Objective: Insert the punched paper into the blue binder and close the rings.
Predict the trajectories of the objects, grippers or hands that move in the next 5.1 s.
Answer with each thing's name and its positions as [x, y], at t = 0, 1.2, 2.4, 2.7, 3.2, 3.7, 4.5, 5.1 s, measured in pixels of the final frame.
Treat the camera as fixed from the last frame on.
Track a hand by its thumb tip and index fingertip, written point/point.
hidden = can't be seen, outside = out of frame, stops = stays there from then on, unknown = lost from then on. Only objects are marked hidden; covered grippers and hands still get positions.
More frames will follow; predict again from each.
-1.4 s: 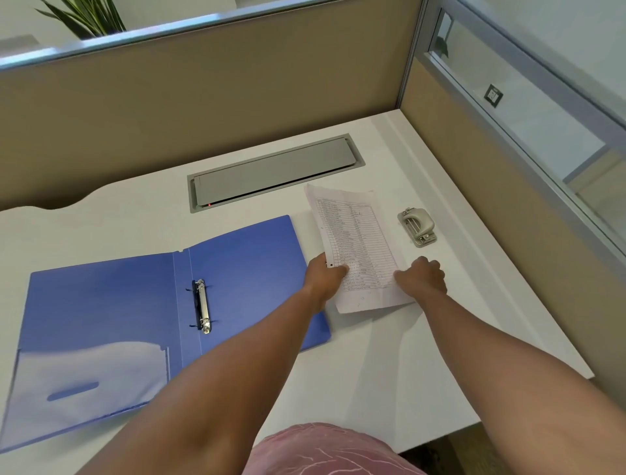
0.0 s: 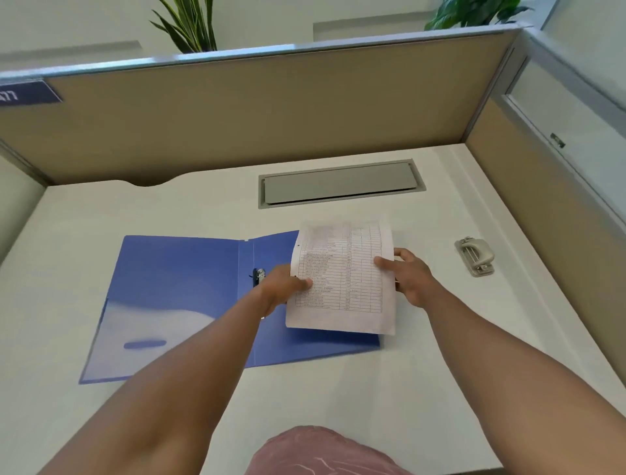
stack of punched printed paper: [342, 277] [303, 286] [304, 281] [304, 281] [305, 280] [308, 280] [304, 285] [304, 285]
left hand: [311, 282]/[311, 275] [265, 278]/[265, 278] [260, 271]/[261, 281] [264, 273]/[260, 282] [265, 273]/[261, 282] [262, 273]/[260, 282] [264, 287]/[254, 294] [261, 301]/[259, 300]
right hand: [373, 260]/[380, 255] [329, 273]/[333, 267] [328, 266]/[332, 258] [329, 268]/[333, 259] [330, 267]/[335, 259] [332, 265]/[337, 258] [332, 270]/[337, 263] [331, 271]/[337, 263]

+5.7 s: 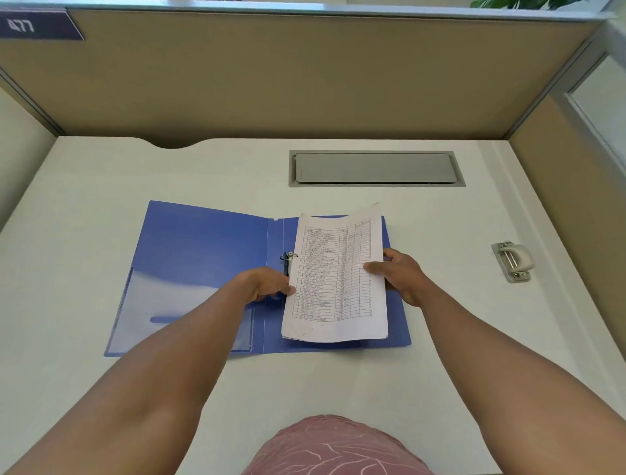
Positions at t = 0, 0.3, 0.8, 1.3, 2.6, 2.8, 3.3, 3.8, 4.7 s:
left hand: [293, 291]/[292, 290] [292, 295]/[293, 291] [295, 298]/[292, 293] [290, 287]/[292, 287] [297, 272]/[278, 261] [298, 278]/[277, 262] [299, 256]/[277, 260] [301, 250]/[275, 263] [299, 253]/[284, 272]
right hand: [365, 266]/[367, 256] [367, 266]/[369, 257] [366, 264]/[367, 253] [368, 259]/[368, 249] [378, 269]/[382, 259] [381, 271]/[385, 260] [373, 266]/[377, 256] [319, 276]/[318, 261] [313, 298]/[308, 257]

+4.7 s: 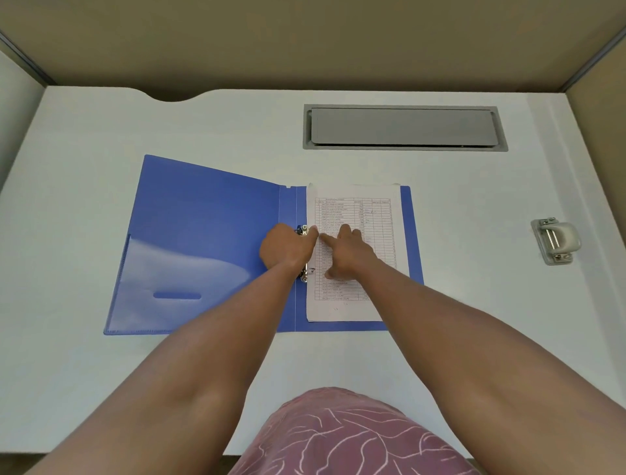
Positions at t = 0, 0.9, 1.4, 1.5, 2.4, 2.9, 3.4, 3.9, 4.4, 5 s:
left hand: [314, 226]/[297, 245] [309, 224]/[299, 245] [305, 240]/[292, 233] [300, 240]/[292, 233] [293, 246]/[293, 246] [304, 239]/[302, 230] [301, 226]/[306, 231] [306, 222]/[304, 230] stops
right hand: [328, 274]/[323, 230] [331, 270]/[315, 228] [330, 272]/[322, 227] [330, 272]/[322, 228] [331, 272]/[323, 227] [331, 272]/[323, 227] [326, 258]/[327, 224] [307, 255]/[313, 219] [309, 258]/[310, 225] [308, 262]/[310, 228]

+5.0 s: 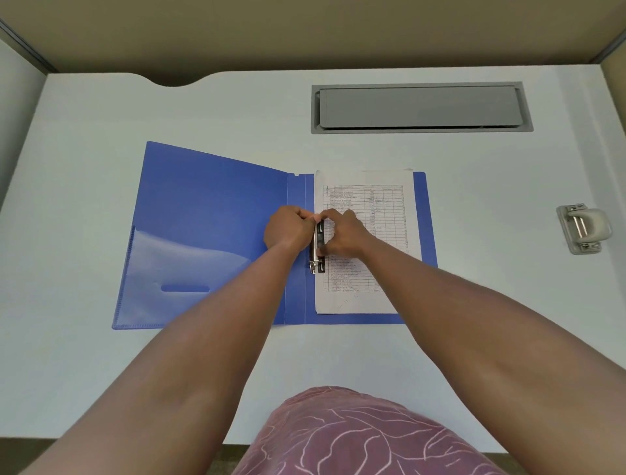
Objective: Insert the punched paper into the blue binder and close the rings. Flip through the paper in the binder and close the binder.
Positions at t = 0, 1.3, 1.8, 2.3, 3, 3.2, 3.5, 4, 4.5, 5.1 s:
blue ring binder: [286, 244] [286, 244] [291, 247] [292, 250] [292, 258] [293, 261] [296, 266] [311, 260] [341, 253] [363, 237]
left hand: [319, 211]/[315, 219] [227, 210]/[225, 208] [188, 240]/[148, 231] [169, 245]/[132, 247] [128, 219]/[129, 238] [133, 208]/[133, 228] [172, 189]/[179, 209] [256, 185]/[262, 207] [313, 215]/[295, 222] [333, 246]/[304, 248]
right hand: [317, 253]/[320, 218] [355, 260]/[365, 231] [380, 274]/[393, 253] [388, 279]/[405, 260] [384, 282]/[405, 261] [382, 282]/[403, 261] [378, 281]/[400, 259] [390, 278]/[407, 258] [393, 277]/[403, 260] [420, 261]/[425, 269]

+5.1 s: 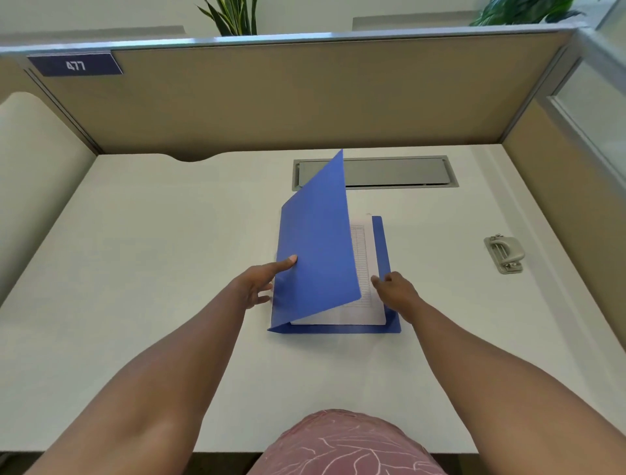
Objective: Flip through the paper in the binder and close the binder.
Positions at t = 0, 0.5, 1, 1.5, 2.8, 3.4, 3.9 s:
stack of punched printed paper: [365, 269] [365, 269] [365, 269] [365, 269] [365, 269] [365, 269] [340, 267]
blue ring binder: [328, 260] [337, 261] [338, 261] [336, 258] [274, 271] stops
left hand: [299, 257]/[280, 269] [310, 272]/[290, 278] [309, 282]/[282, 277] [308, 328]/[276, 281] [244, 306]/[254, 321] [307, 301]/[299, 325] [325, 294]/[316, 286]
right hand: [373, 276]/[380, 285] [418, 258]/[398, 282] [404, 258]/[382, 276] [375, 251]/[376, 263] [356, 298]/[358, 282] [361, 288]/[360, 277] [377, 287]/[382, 282]

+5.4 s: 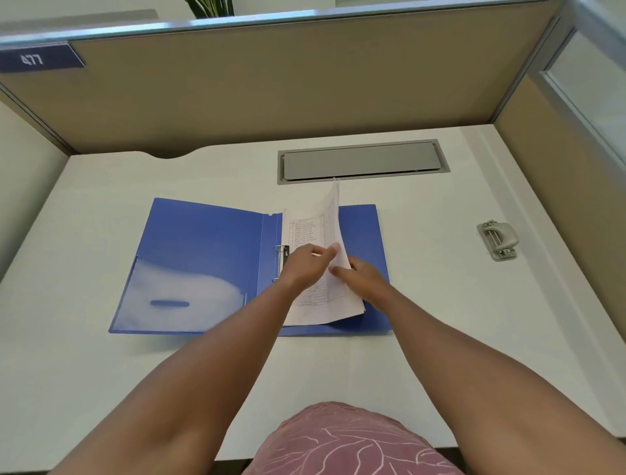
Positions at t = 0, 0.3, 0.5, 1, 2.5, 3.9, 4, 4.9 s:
stack of punched printed paper: [321, 264] [318, 264] [314, 265] [317, 266] [304, 265] [310, 265] [310, 265] [298, 264]
left hand: [340, 243]/[328, 257] [345, 234]/[328, 240] [339, 238]/[323, 240] [324, 242]/[320, 246] [212, 244]/[211, 249] [323, 245]/[318, 247] [321, 245]/[317, 246] [219, 249]/[222, 254]
right hand: [332, 263]/[332, 259] [322, 272]/[331, 245] [317, 272]/[330, 241] [320, 263]/[335, 237] [374, 263]/[375, 254] [338, 242]/[329, 247] [339, 243]/[331, 246] [364, 268]/[364, 272]

